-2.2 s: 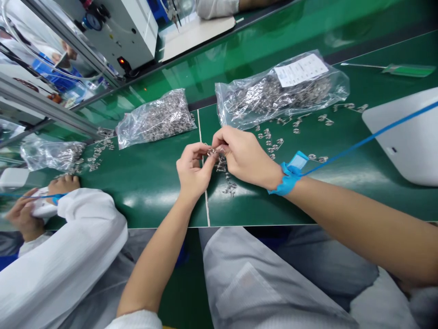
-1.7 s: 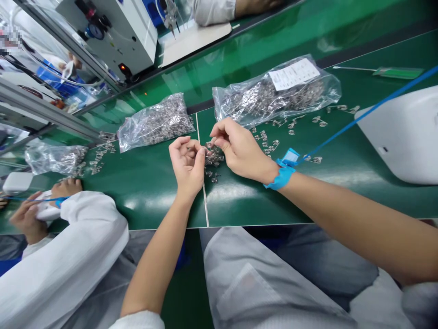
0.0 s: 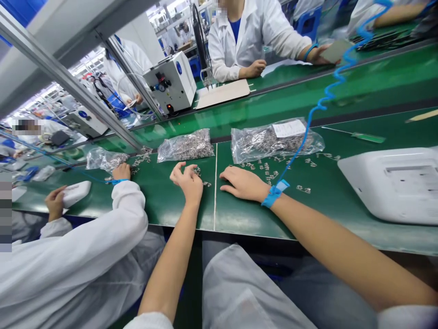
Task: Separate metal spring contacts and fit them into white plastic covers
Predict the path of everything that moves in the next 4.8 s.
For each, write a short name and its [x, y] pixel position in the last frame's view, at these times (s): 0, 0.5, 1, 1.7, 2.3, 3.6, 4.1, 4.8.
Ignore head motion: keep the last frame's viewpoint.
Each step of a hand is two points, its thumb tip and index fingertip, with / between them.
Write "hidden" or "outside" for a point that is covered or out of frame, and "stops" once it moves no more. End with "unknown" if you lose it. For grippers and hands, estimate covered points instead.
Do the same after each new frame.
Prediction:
tangled bunch of metal spring contacts: [198, 175] [204, 180] [209, 182] [213, 182] [216, 182] [221, 185] [219, 189] [221, 184]
left hand: [192, 176]/[198, 170] [216, 185]/[220, 185] [211, 181]/[214, 182] [213, 180]/[215, 180] [218, 182]/[217, 179] [220, 185]/[222, 184] stops
right hand: [222, 187]/[222, 181] [225, 176]/[231, 176] [241, 180]/[239, 175] [220, 184]/[219, 181] [221, 177]/[222, 173] [225, 183]/[222, 187] [216, 180]/[223, 186] [220, 170]/[227, 180]

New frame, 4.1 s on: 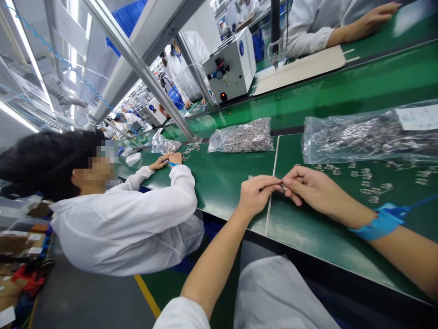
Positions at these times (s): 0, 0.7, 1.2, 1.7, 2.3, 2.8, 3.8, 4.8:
tangled bunch of metal spring contacts: [281, 187] [286, 183] [271, 180] [273, 179] [273, 181] [277, 184] [277, 180] [274, 182]
left hand: [282, 185]/[284, 183] [282, 184]/[285, 181] [277, 178]/[277, 175] [277, 179]/[277, 178] [272, 177]/[274, 177] [275, 178]/[278, 179] [275, 175]/[276, 175] [273, 187]/[269, 179]
right hand: [281, 177]/[286, 185] [291, 165]/[296, 179] [283, 177]/[283, 175] [291, 172]/[288, 176] [292, 177]/[286, 182] [290, 177]/[287, 180] [293, 176]/[289, 180] [287, 186]/[288, 177]

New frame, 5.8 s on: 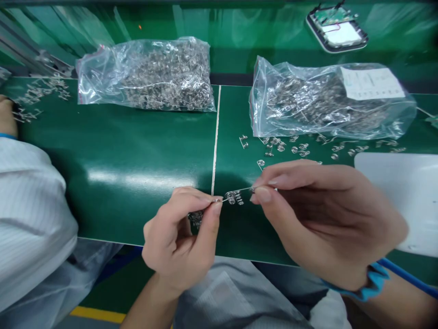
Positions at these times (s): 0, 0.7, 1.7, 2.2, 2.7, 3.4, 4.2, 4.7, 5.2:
tangled bunch of metal spring contacts: [230, 198] [235, 206] [230, 201] [233, 209] [233, 223] [226, 224] [215, 221] [231, 215] [235, 213]
left hand: [218, 206]/[218, 200] [223, 210]/[224, 208] [219, 212]/[215, 214] [224, 217]/[224, 221] [225, 225]/[211, 222] [228, 223]/[227, 211] [219, 222]/[211, 215] [213, 218]/[224, 228] [216, 217]/[221, 224]
right hand: [259, 192]/[270, 188] [255, 202]/[283, 202] [251, 199]/[244, 202] [253, 218]/[231, 212] [245, 213]/[239, 220] [240, 230]/[231, 224] [258, 205]/[230, 208] [249, 214]/[247, 225] unknown

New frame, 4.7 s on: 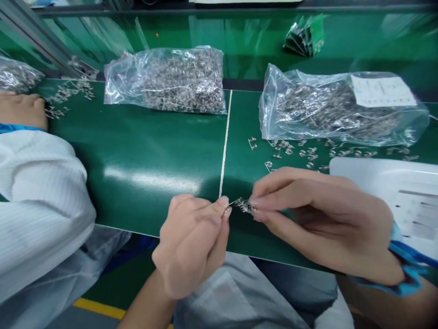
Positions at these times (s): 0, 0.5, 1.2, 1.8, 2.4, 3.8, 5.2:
tangled bunch of metal spring contacts: [241, 206] [244, 206] [236, 199] [244, 207] [232, 203] [251, 200] [235, 211]
left hand: [223, 209]/[234, 217] [226, 209]/[232, 213] [231, 209]/[239, 222] [236, 208]/[238, 219] [229, 205]/[229, 220] [243, 199]/[244, 206] [238, 194]/[241, 189]

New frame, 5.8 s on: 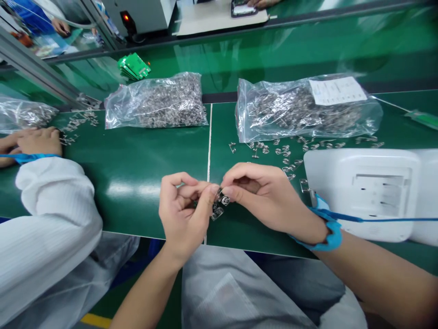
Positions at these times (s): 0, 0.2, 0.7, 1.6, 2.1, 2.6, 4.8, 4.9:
tangled bunch of metal spring contacts: [220, 201] [218, 199] [212, 194] [205, 206] stops
white plastic cover: [363, 193] [363, 193] [363, 193] [363, 193] [320, 225] [310, 232] [136, 190] [137, 201]
left hand: [219, 183]/[196, 185] [216, 181]/[191, 187] [210, 172]/[211, 162] outside [374, 318]/[343, 260] [330, 288]/[315, 254] [167, 198]/[149, 193] [208, 217]/[191, 205]
right hand: [220, 189]/[225, 192] [218, 193]/[223, 192] [242, 173]/[239, 174] outside [389, 241]/[359, 238] [321, 221]/[313, 217] [244, 166]/[251, 162] [258, 159]/[265, 160]

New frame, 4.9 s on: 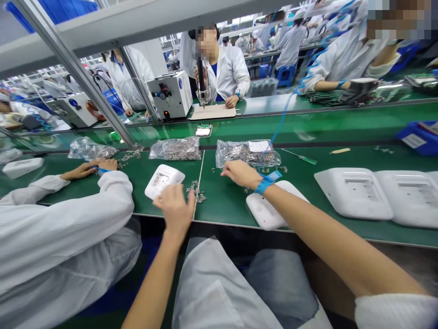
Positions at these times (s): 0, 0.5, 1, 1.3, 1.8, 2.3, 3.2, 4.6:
tangled bunch of metal spring contacts: [197, 192] [197, 192] [197, 192] [197, 192] [197, 192] [197, 192] [198, 191] [218, 172]
white plastic cover: [276, 204] [273, 206] [266, 213] [266, 212] [261, 212] [231, 198] [164, 177] [164, 177]
white plastic cover: [354, 193] [354, 193] [354, 193] [354, 193] [354, 193] [350, 187] [290, 205] [268, 211]
left hand: [196, 193]/[189, 188] [289, 238]/[276, 215] [284, 243]/[267, 222] [282, 241]/[268, 222] [278, 239]/[268, 220] [225, 217]/[225, 213] [203, 195]/[196, 185] [280, 233]/[265, 225]
right hand: [223, 172]/[228, 173] [271, 187]/[261, 188] [263, 197]/[263, 201] [263, 198]/[264, 203] [264, 204]/[261, 208] [341, 192]/[369, 184] [246, 183]/[244, 186] [266, 197]/[267, 201]

